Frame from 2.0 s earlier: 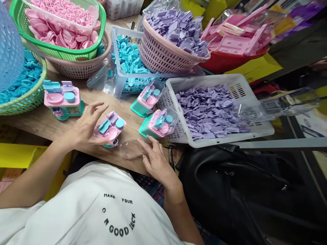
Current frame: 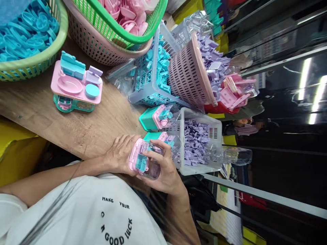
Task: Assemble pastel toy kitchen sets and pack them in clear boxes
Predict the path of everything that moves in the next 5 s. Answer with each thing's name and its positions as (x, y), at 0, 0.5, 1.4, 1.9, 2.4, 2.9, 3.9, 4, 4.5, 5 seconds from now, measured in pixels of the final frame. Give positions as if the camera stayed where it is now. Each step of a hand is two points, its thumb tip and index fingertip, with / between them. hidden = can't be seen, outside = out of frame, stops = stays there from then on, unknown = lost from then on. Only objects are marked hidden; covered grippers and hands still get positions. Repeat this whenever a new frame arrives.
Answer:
right hand: (139, 171)/(143, 153) (140, 172)/(142, 152) (141, 170)/(137, 151) (136, 172)/(148, 139) (138, 170)/(141, 138) (140, 170)/(138, 137) (140, 169)/(145, 137) (139, 169)/(144, 136) (139, 169)/(143, 139) (139, 170)/(141, 139)

